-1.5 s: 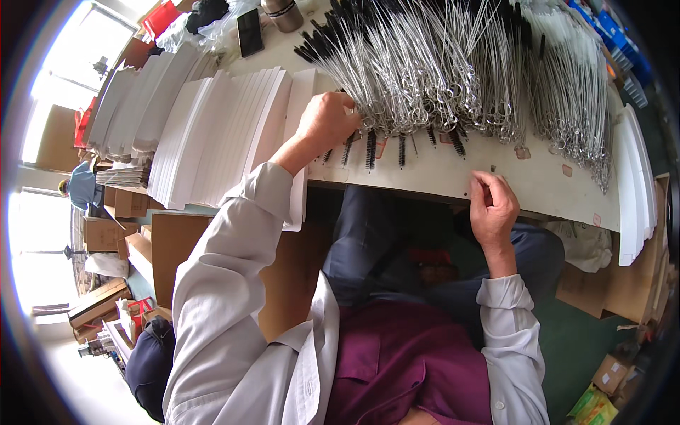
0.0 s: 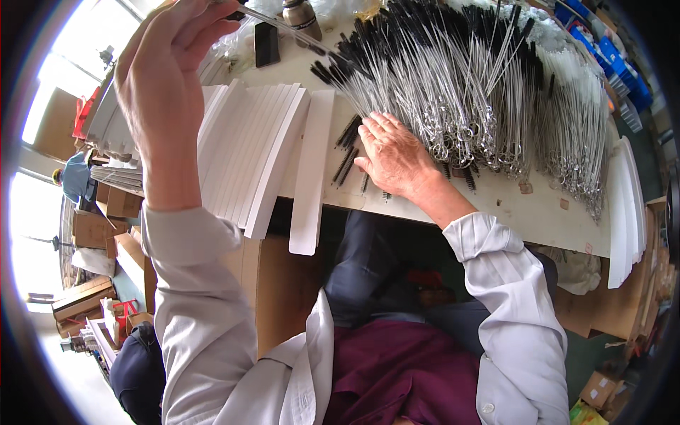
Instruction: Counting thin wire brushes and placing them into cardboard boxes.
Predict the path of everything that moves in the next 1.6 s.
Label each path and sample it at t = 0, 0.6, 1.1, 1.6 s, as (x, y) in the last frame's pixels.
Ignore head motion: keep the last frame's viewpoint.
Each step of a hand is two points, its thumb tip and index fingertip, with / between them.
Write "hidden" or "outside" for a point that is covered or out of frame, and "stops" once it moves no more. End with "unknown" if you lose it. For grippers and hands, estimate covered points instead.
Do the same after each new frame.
bunch of black-tipped wire brushes: (278, 25) (554, 187) (573, 204) (575, 192)
left hand: (206, 12)/outside (463, 308)/(471, 304) (497, 281)/(523, 262) (543, 159)/(543, 155)
right hand: (360, 157)/(369, 125) (558, 171)/(504, 144) (581, 207)/(559, 191) (568, 201)/(554, 192)

